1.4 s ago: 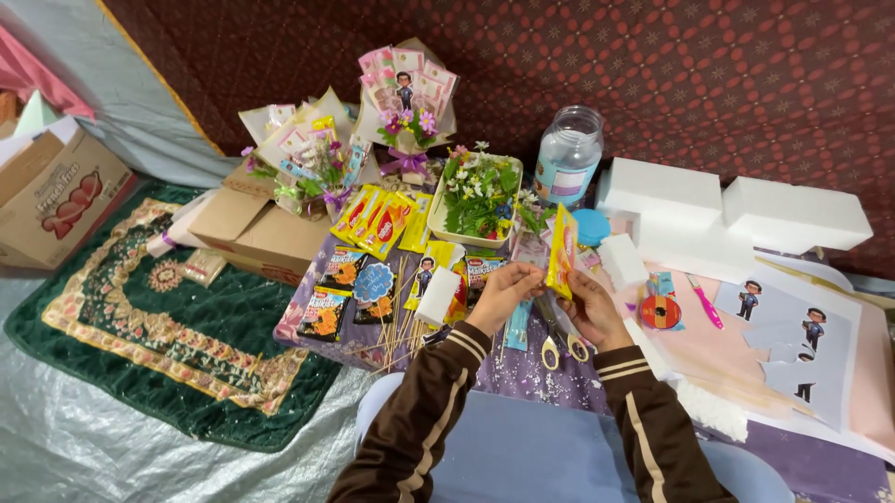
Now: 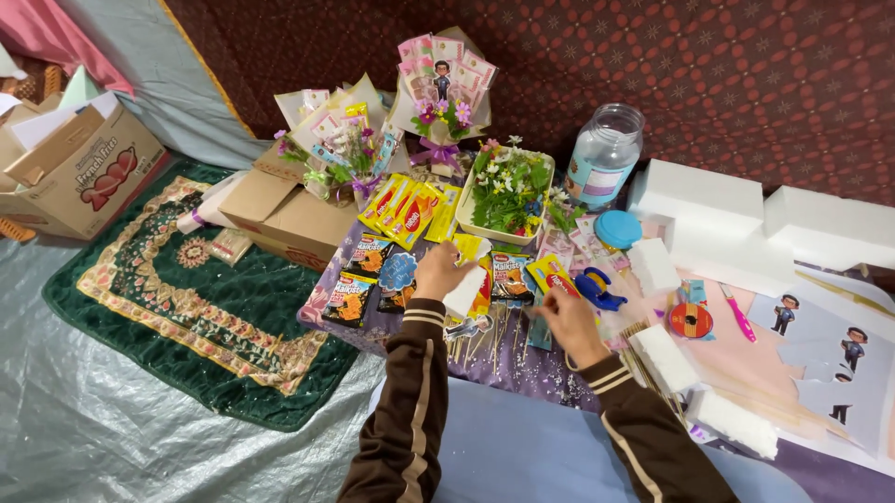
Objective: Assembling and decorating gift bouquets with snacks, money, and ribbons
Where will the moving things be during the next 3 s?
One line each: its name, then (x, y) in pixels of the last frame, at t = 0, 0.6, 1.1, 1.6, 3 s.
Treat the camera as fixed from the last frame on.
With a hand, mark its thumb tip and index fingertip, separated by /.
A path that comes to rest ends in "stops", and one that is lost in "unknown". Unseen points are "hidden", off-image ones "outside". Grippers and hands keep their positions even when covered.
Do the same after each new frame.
yellow snack packet: (554, 279) (575, 296) (575, 296) (575, 296) (538, 264)
small white foam block: (464, 289) (528, 264) (614, 257) (672, 263) (660, 301)
slim light blue sachet: (540, 333) (540, 333) (540, 333) (540, 333) (556, 287)
left hand: (477, 267)/(456, 255) (540, 268)/(506, 246) (608, 278)/(590, 265) (551, 276)/(549, 276) (551, 272)/(534, 285)
right hand: (532, 314)/(542, 310) (534, 326)/(534, 314) (599, 283)/(640, 257) (655, 281)/(693, 260) (553, 297)/(553, 282)

